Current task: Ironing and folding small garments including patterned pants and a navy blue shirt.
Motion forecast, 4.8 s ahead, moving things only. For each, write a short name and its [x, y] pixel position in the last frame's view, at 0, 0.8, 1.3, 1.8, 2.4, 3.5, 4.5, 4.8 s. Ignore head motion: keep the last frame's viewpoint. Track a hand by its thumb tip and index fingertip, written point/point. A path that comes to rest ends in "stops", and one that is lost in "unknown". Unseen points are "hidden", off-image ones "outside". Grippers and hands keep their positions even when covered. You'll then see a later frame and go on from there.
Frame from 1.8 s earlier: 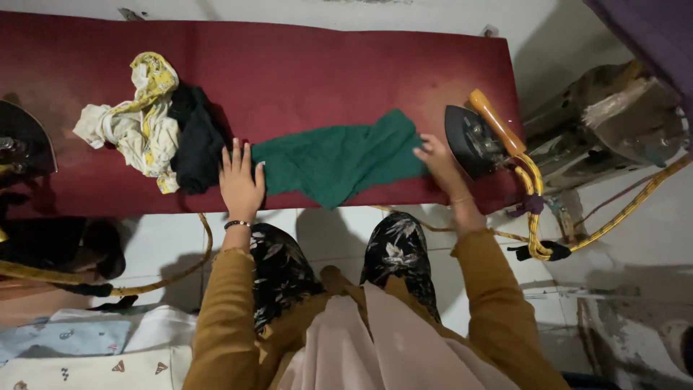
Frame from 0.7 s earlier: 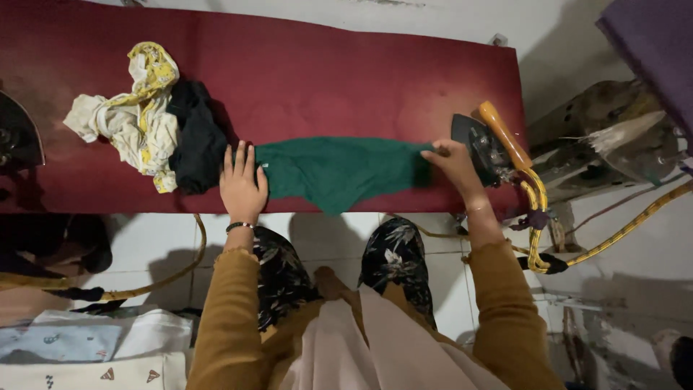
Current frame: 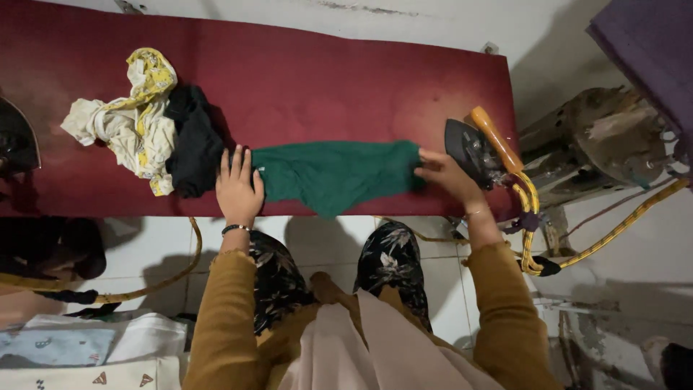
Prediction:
dark green small pants: [336, 175] [336, 174] [340, 180] [335, 176] [338, 177] [336, 171] [340, 176] [349, 145]
left hand: [255, 171]/[248, 151] [255, 155]/[248, 147] [253, 165]/[252, 151] [253, 164]/[251, 154] [252, 164]/[251, 153] [250, 168]/[250, 158] [254, 167]/[249, 161] [228, 127]/[231, 112]
right hand: [420, 167]/[418, 153] [422, 169]/[418, 170] [432, 164]/[426, 166] [413, 171]/[419, 169] [422, 156]/[423, 154] [391, 218]/[397, 220] [411, 157]/[412, 137] [449, 140]/[453, 131]

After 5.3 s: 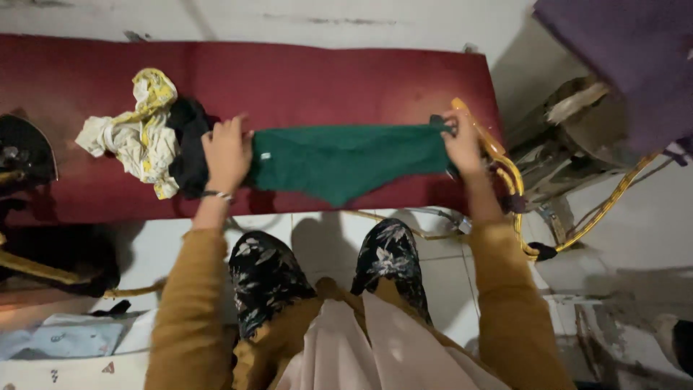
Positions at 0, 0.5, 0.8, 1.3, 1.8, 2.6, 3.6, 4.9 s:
dark green small pants: [344, 160] [329, 157] [329, 153] [329, 153] [323, 153] [323, 160] [330, 155] [330, 155]
steam iron with wooden handle: [474, 143] [474, 143] [474, 143] [458, 120] [400, 144] [416, 138] [298, 150] [415, 128]
left hand: [255, 134]/[252, 126] [299, 180]/[277, 143] [302, 206]/[303, 177] [255, 158]/[252, 141] [243, 152]/[235, 160] [234, 146]/[235, 154] [294, 304]/[271, 279] [280, 283]/[266, 263]
right hand: [444, 136]/[446, 118] [378, 161]/[391, 134] [413, 137]/[432, 108] [465, 115]/[466, 97] [407, 133]/[406, 127] [432, 128]/[434, 118] [310, 130]/[309, 117] [429, 121]/[435, 114]

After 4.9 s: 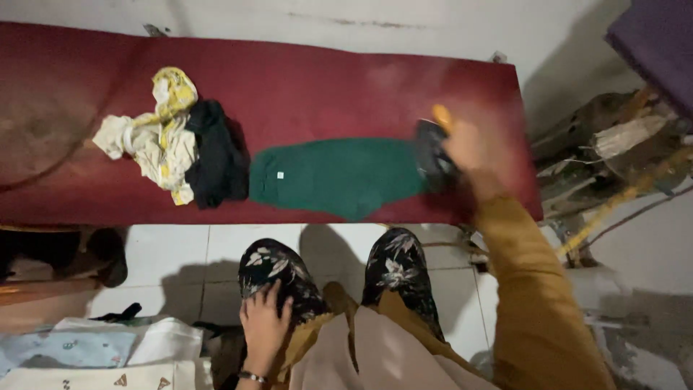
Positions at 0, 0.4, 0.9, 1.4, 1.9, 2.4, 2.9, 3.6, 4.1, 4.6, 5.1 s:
dark green small pants: [344, 177] [344, 177] [354, 175] [358, 107] [347, 161] [347, 161] [347, 161] [347, 161] [347, 161] [344, 158] [334, 166]
steam iron with wooden handle: [439, 151] [497, 172] [491, 169] [491, 169] [481, 167] [414, 164] [339, 126] [273, 171] [401, 154] [495, 165] [497, 170]
left hand: [289, 299]/[275, 277] [269, 178]/[274, 163] [267, 161]/[263, 151] [250, 151]/[253, 140] [274, 190]/[263, 160] [301, 300]/[285, 271] [299, 308]/[289, 285] [296, 309]/[288, 285] [293, 303]/[281, 281] [248, 187]/[240, 189] [247, 182]/[233, 186]
right hand: [448, 140]/[455, 134] [507, 163]/[505, 154] [430, 154]/[429, 141] [470, 132]/[466, 125] [486, 152]/[498, 139] [416, 153]/[413, 143] [346, 104]/[347, 93] [280, 148]/[277, 134] [406, 135]/[408, 125] [499, 147]/[505, 125] [427, 154]/[435, 150]

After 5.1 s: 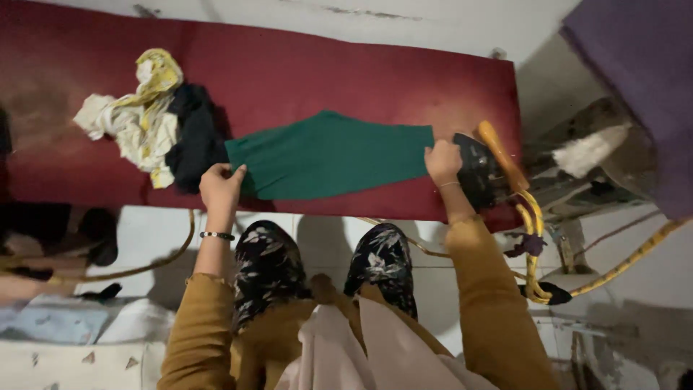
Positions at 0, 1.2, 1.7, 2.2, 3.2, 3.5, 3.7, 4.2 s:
dark green small pants: [330, 155] [76, 385] stops
navy blue small shirt: [197, 138] [220, 144] [385, 199] [403, 254] [361, 289] [352, 289] [350, 291] [363, 256]
left hand: [243, 167]/[229, 170] outside outside [364, 337]/[359, 314] [317, 248]/[318, 245] [331, 250]/[338, 254] [311, 246]/[317, 244] [385, 278]/[383, 255]
right hand: [427, 148]/[435, 145] [252, 162]/[240, 153] [446, 182]/[416, 164] [467, 239]/[428, 210] [403, 271]/[393, 244] [368, 270]/[371, 270] [381, 263]/[379, 252] [404, 266]/[398, 261]

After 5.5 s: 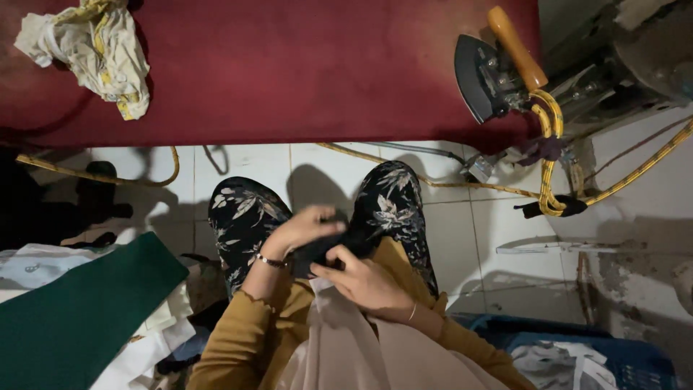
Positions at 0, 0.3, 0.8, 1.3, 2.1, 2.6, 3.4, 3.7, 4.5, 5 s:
navy blue small shirt: [325, 249] [321, 227] [345, 205] [335, 201] [312, 236] [335, 221] [335, 218] [342, 222] [350, 208] [351, 211]
left hand: [340, 227]/[335, 214] [305, 164]/[308, 158] [401, 237]/[382, 237] [264, 138]/[292, 137] [236, 204]/[229, 207] [298, 229]/[292, 219] [270, 214]/[276, 193] [301, 196]/[291, 203] [343, 211]/[338, 210] [344, 209]/[343, 213]
right hand: [333, 279]/[313, 268] [320, 320]/[293, 313] [375, 201]/[356, 186] [463, 185]/[461, 185] [445, 188]/[440, 180] [396, 213]/[396, 210] [392, 222]/[392, 220] [388, 217]/[394, 216] [354, 213]/[355, 210] [357, 210]/[357, 209]

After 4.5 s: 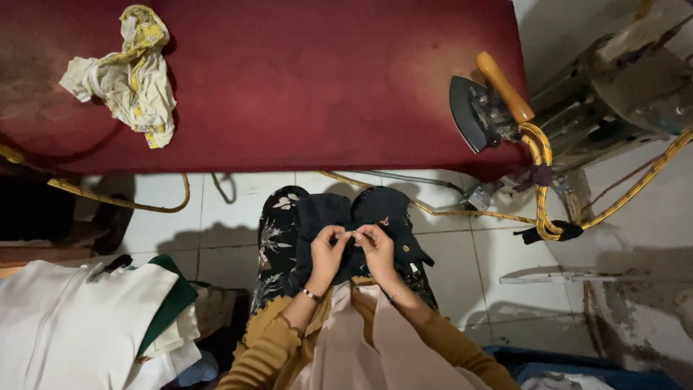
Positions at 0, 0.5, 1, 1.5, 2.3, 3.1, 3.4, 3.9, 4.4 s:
left hand: [346, 232]/[342, 231] [347, 230]/[346, 234] [344, 229]/[347, 234] [347, 230]/[349, 234] [352, 239]/[349, 231] [352, 229]/[351, 222] [350, 236]/[352, 223] [345, 215]/[338, 215] [347, 213]/[345, 215]
right hand: [357, 234]/[358, 232] [359, 232]/[359, 231] [357, 232]/[359, 231] [361, 231]/[361, 228] [359, 233]/[357, 231] [362, 226]/[357, 231] [375, 210]/[371, 212] [376, 227]/[375, 223] [352, 220]/[353, 220]

